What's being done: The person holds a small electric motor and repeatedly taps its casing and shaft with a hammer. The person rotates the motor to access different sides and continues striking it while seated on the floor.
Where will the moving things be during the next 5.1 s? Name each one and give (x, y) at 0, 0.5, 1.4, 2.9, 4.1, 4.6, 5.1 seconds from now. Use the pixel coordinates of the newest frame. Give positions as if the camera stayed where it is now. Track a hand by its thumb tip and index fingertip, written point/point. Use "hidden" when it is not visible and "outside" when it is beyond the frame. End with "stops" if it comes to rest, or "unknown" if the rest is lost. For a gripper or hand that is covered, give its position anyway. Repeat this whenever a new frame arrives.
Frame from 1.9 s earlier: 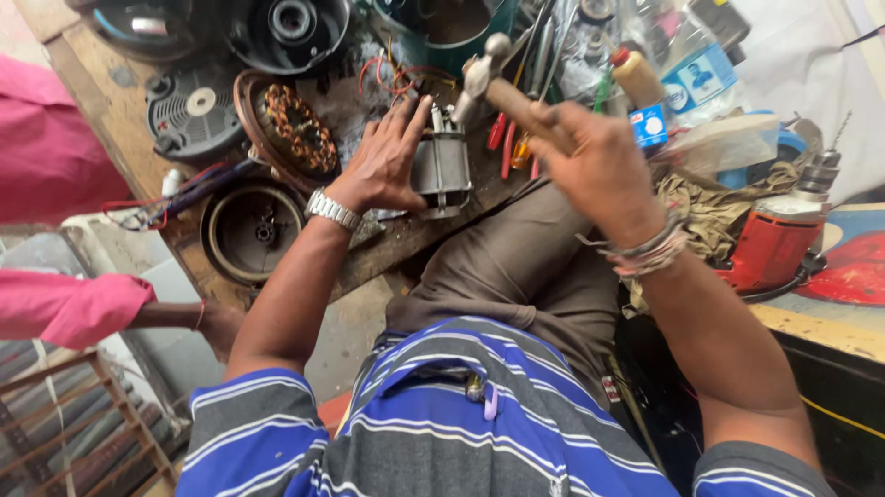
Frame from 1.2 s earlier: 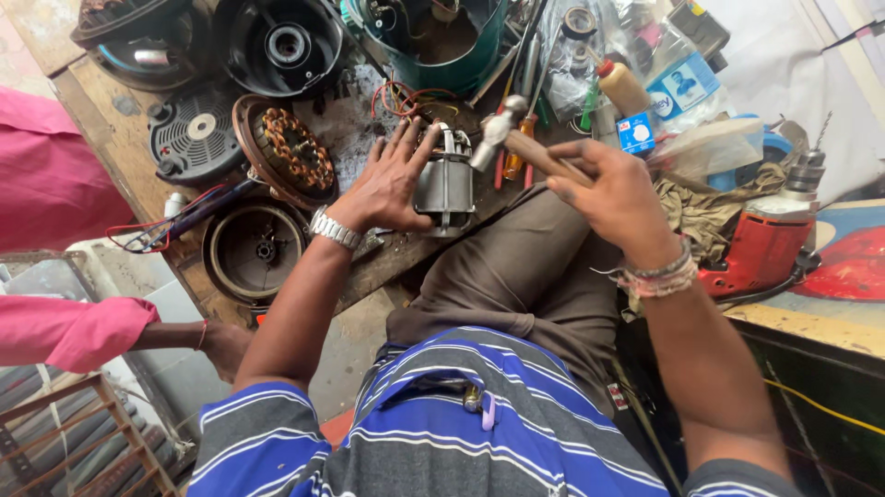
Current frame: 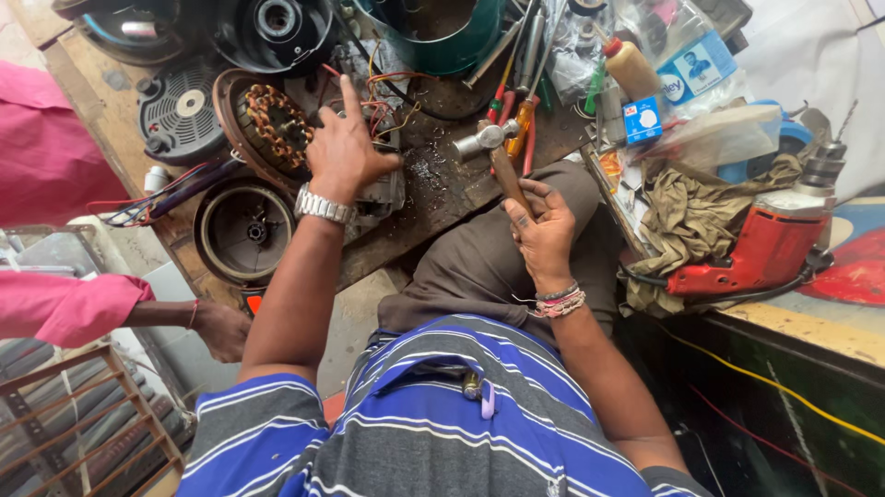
ball-peen hammer with wooden handle: (507, 177) (501, 177) (524, 163) (514, 183) (517, 212) (517, 212) (502, 198)
small electric motor with coloured wires: (376, 173) (378, 171) (418, 167) (417, 165) (409, 142) (399, 127) (377, 151)
silver motor casing with end bracket: (380, 186) (381, 183) (423, 180) (419, 178) (427, 157) (411, 144) (386, 165)
left hand: (402, 165)/(339, 75) (404, 157)/(357, 76) (407, 222)/(435, 124) (402, 215)/(410, 116) (393, 120)/(364, 113) (353, 77)/(363, 67) (399, 207)/(375, 103)
right hand: (509, 205)/(521, 183) (502, 206)/(513, 185) (529, 193)/(543, 162) (522, 212)/(531, 189) (436, 201)/(463, 159) (441, 190)/(414, 166) (494, 197)/(498, 188)

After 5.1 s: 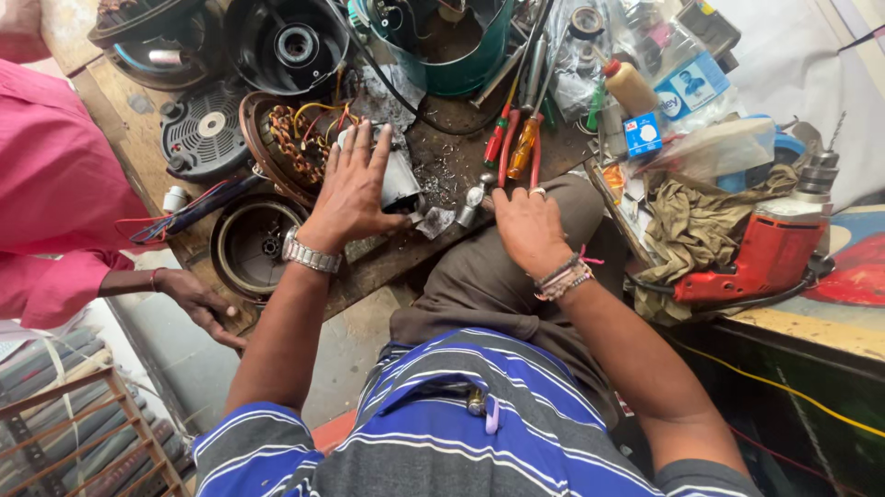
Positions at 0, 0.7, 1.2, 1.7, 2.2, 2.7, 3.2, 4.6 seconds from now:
ball-peen hammer with wooden handle: (509, 211) (475, 127) (471, 165) (482, 130) (469, 166) (471, 156) (512, 208) (518, 220)
small electric motor with coloured wires: (387, 166) (415, 162) (418, 171) (421, 170) (417, 174) (421, 176) (426, 144) (413, 158)
silver motor casing with end bracket: (396, 179) (423, 174) (424, 185) (426, 181) (423, 185) (427, 188) (440, 154) (426, 167)
left hand: (408, 220)/(385, 120) (417, 202)/(406, 99) (417, 207)/(409, 98) (410, 210)/(410, 106) (404, 212)/(414, 105) (404, 220)/(419, 116) (432, 177)/(376, 93) (365, 142)/(401, 132)
right hand: (500, 210)/(504, 201) (486, 145)/(469, 114) (491, 163)/(468, 141) (490, 153)/(479, 127) (491, 170)/(477, 149) (484, 176)/(475, 150) (519, 219)/(516, 197) (429, 212)/(441, 154)

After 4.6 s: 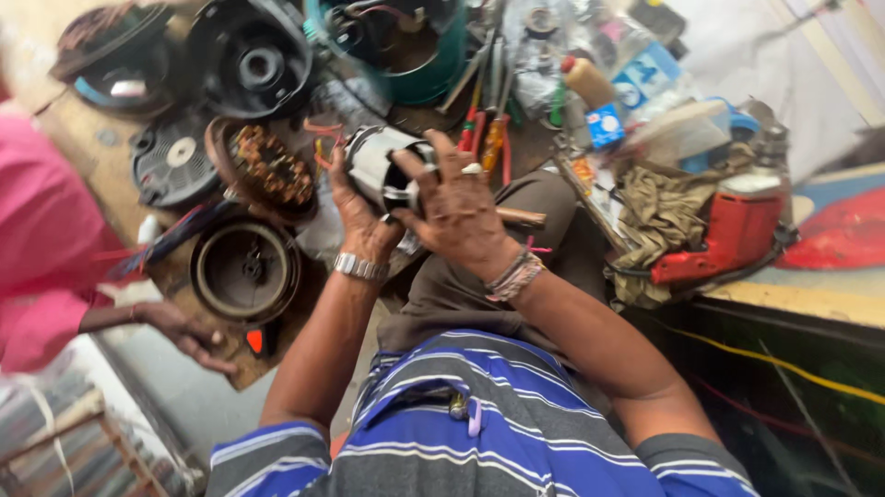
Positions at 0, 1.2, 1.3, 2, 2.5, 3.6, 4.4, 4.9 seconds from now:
small electric motor with coloured wires: (380, 162) (361, 158) (355, 159) (370, 150) (379, 149) (380, 153) (367, 155) (395, 151)
silver motor casing with end bracket: (394, 170) (501, 99) (496, 106) (442, 132) (442, 132) (442, 132) (455, 150) (508, 192)
left hand: (331, 151)/(367, 137) (309, 155)/(367, 139) (301, 158)/(361, 137) (315, 149)/(366, 129) (319, 149)/(373, 127) (324, 151)/(371, 133) (309, 158)/(360, 138) (335, 149)/(401, 130)
right hand: (402, 214)/(405, 155) (512, 140)/(535, 76) (504, 133)/(530, 68) (534, 141)/(537, 133) (465, 156)/(473, 150) (421, 167)/(421, 146) (454, 172)/(474, 122) (522, 248)/(580, 185)

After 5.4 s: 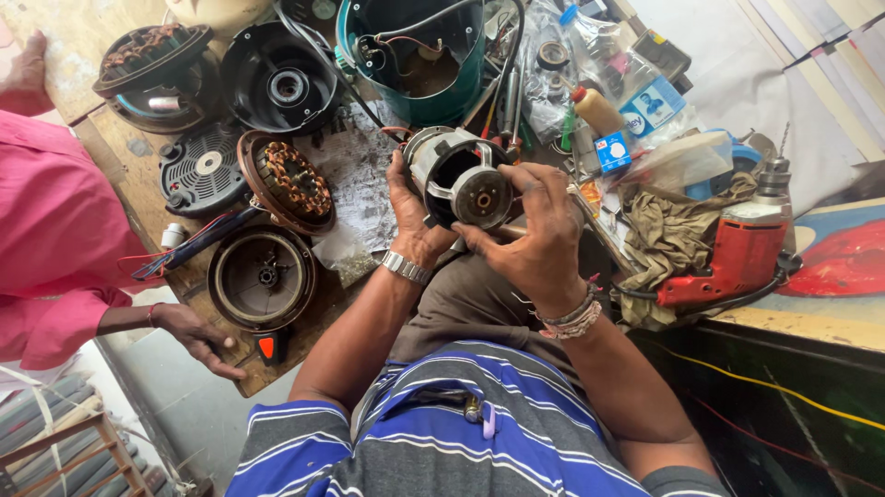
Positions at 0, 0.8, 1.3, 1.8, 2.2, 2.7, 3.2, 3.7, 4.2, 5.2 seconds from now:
ball-peen hammer with wooden handle: (509, 232) (509, 232) (509, 232) (509, 232) (509, 232) (497, 228) (518, 233) (575, 244) (546, 221) (547, 169)
small electric motor with coloured wires: (442, 164) (448, 169) (447, 167) (453, 165) (451, 168) (435, 156) (425, 150) (432, 154) (439, 155) (455, 171)
silver motor casing with end bracket: (460, 179) (462, 183) (459, 181) (465, 180) (465, 182) (446, 162) (437, 156) (444, 162) (449, 163) (465, 182)
left hand: (392, 151)/(440, 140) (397, 149)/(449, 140) (398, 149)/(457, 136) (400, 147)/(457, 134) (400, 153)/(455, 138) (377, 145)/(433, 128) (367, 140)/(417, 119) (377, 143)/(418, 125) (383, 145)/(429, 126) (400, 151)/(441, 134)
right hand: (460, 226)/(503, 172) (461, 233)/(501, 173) (456, 231)/(495, 174) (465, 231)/(509, 181) (466, 235)/(510, 181) (516, 244)/(520, 231) (533, 258)/(534, 217) (556, 264)/(578, 230) (530, 240)/(563, 193) (540, 207)/(557, 150)

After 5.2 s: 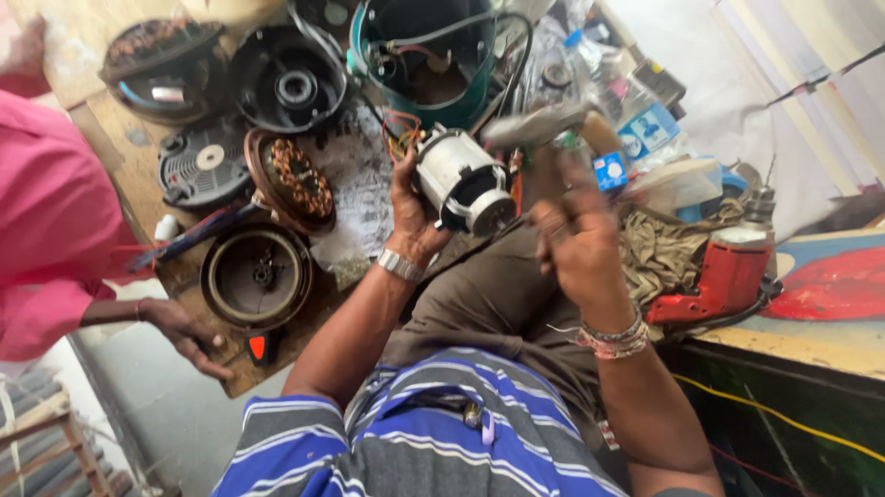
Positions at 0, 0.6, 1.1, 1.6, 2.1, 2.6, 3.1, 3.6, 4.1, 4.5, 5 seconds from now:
ball-peen hammer with wooden handle: (546, 173) (566, 158) (537, 176) (534, 194) (545, 177) (555, 249) (564, 263) (580, 201) (546, 182) (593, 177) (600, 193)
small electric motor with coloured wires: (455, 174) (462, 175) (454, 185) (464, 190) (457, 190) (448, 173) (443, 168) (450, 179) (456, 174) (464, 183) (456, 169)
silver motor casing with end bracket: (465, 185) (472, 188) (462, 196) (472, 201) (463, 202) (453, 184) (452, 177) (459, 191) (465, 185) (472, 196) (464, 180)
left hand: (403, 152)/(443, 138) (415, 147)/(452, 137) (412, 152)/(454, 144) (420, 156)/(459, 149) (413, 167)/(469, 162) (397, 157)/(458, 141) (393, 154)/(439, 138) (401, 156)/(443, 139) (414, 158)/(445, 143) (423, 163)/(452, 150) (410, 145)/(451, 136)
right hand: (538, 210)/(556, 157) (550, 203)/(568, 152) (539, 215)/(552, 166) (545, 219)/(554, 178) (540, 222)/(551, 180) (545, 277)/(577, 243) (538, 278)/(568, 250) (588, 240)/(605, 184) (547, 230)/(554, 183) (571, 222)/(578, 180) (592, 233)/(624, 184)

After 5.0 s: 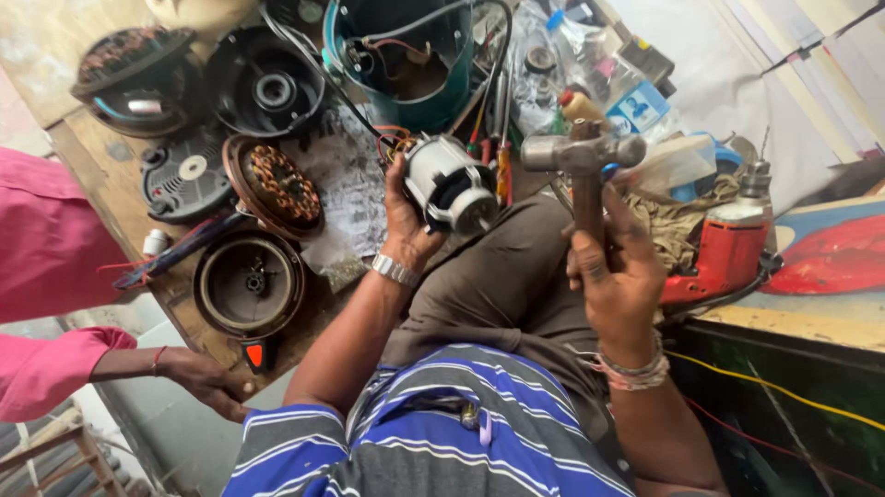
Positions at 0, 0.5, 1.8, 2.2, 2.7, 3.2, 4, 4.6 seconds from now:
ball-peen hammer with wooden handle: (588, 200) (550, 245) (514, 262) (530, 223) (468, 275) stops
small electric motor with coloured wires: (445, 177) (436, 196) (427, 198) (427, 169) (406, 159) (458, 186) (468, 191) (474, 197)
silver motor casing with end bracket: (454, 188) (444, 203) (435, 204) (434, 175) (425, 169) (473, 203) (485, 206) (492, 215)
left hand: (397, 156)/(439, 144) (390, 169)/(430, 155) (382, 178)/(426, 158) (371, 168)/(417, 147) (371, 162)/(376, 132) (434, 199)/(407, 142) (464, 195)/(427, 145) (479, 204)/(424, 147)
right hand: (583, 239)/(612, 188) (538, 266)/(552, 236) (515, 284)/(523, 260) (523, 261)/(536, 233) (475, 282)/(457, 267) (490, 238)/(502, 196) (503, 245)/(520, 200) (529, 238)/(510, 211)

